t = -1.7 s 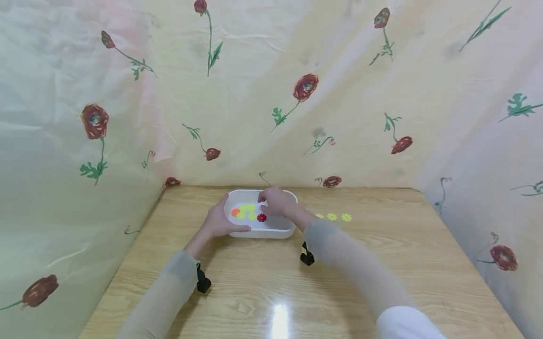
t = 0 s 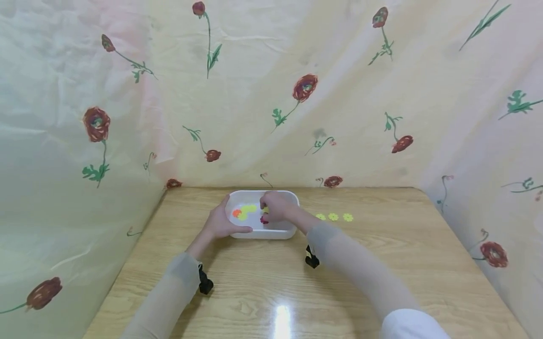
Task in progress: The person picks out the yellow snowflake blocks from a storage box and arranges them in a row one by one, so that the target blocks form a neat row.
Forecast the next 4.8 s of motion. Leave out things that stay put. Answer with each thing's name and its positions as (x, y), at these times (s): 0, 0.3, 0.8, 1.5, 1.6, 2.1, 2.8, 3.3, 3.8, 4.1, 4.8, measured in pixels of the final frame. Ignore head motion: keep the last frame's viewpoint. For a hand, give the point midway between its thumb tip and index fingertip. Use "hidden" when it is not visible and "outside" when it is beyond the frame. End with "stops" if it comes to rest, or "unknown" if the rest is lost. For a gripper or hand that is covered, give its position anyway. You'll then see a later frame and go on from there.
yellow snowflake block: (266, 211) (277, 203) (297, 196) (319, 195) (323, 195) (339, 199) (350, 205) (353, 210) (357, 215) stops
right hand: (272, 213) (282, 207) (302, 198) (325, 195) (328, 196) (344, 199) (356, 206) (360, 211) (365, 216) stops

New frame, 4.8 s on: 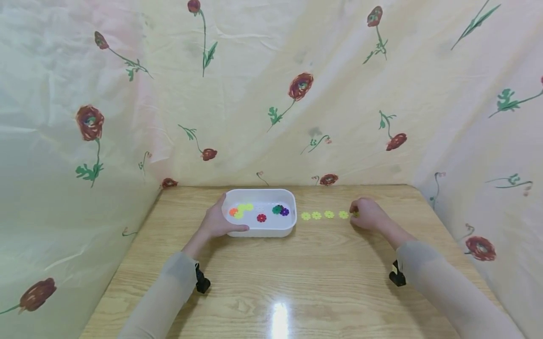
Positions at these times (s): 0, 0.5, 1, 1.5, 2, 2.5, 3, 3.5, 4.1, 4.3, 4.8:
right hand: (362, 216) (359, 213) (328, 196) (293, 195) (273, 199) (262, 204) (255, 209) (255, 211) (259, 211) stops

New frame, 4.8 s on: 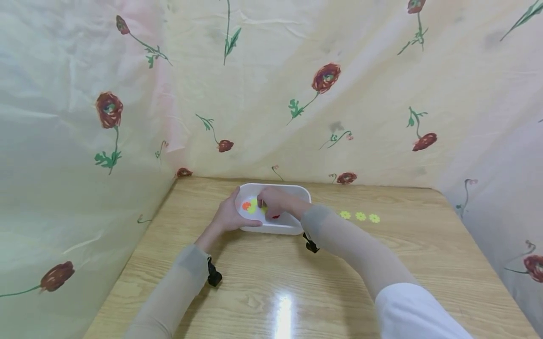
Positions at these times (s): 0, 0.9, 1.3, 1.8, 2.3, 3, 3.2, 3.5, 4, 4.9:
yellow snowflake block: (264, 207) (272, 197) (280, 192) (291, 186) (304, 185) (326, 187) (333, 187) (347, 192) (367, 203) (382, 213)
right hand: (273, 211) (279, 201) (286, 195) (297, 189) (310, 188) (334, 188) (341, 189) (355, 194) (375, 204) (392, 215)

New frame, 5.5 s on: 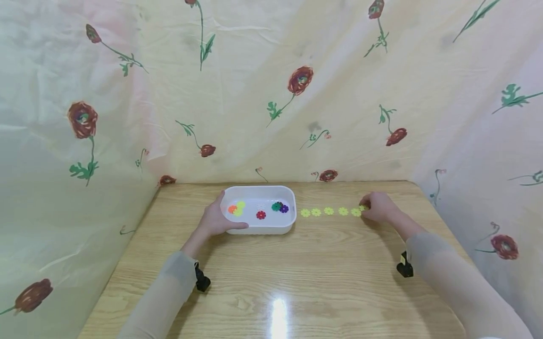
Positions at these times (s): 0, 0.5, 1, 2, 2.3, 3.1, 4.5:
right hand: (372, 209) (373, 210) (375, 212) (366, 199) (346, 188) (289, 189) (255, 206)

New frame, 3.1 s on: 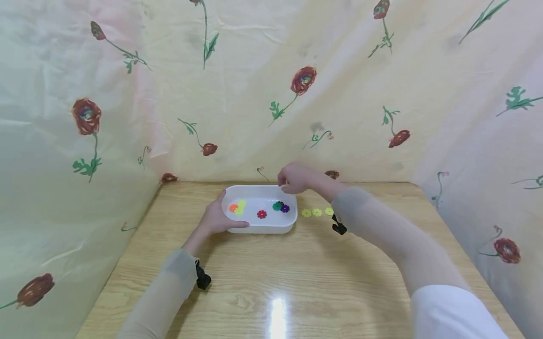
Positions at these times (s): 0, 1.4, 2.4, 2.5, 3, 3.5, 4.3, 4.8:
yellow snowflake block: (238, 211) (238, 211) (242, 212) (243, 213) (248, 216) (248, 215) (272, 191) (289, 184)
right hand: (290, 189) (256, 205) (250, 216) (250, 218) (254, 221) (256, 218) (278, 195) (295, 187)

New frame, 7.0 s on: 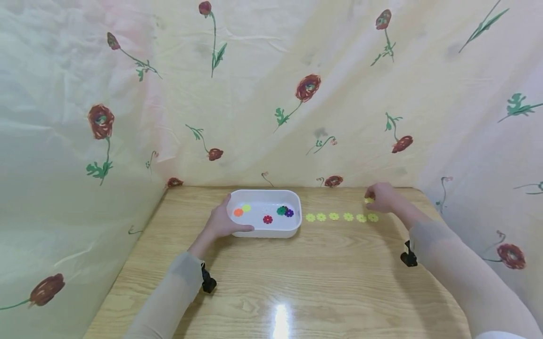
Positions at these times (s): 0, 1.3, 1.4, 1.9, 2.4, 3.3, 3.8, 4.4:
yellow snowflake block: (368, 201) (384, 215) (384, 216) (383, 216) (383, 216) (385, 218) hidden hidden
right hand: (377, 202) (394, 218) (393, 218) (393, 218) (394, 218) (361, 194) (333, 186) (303, 188)

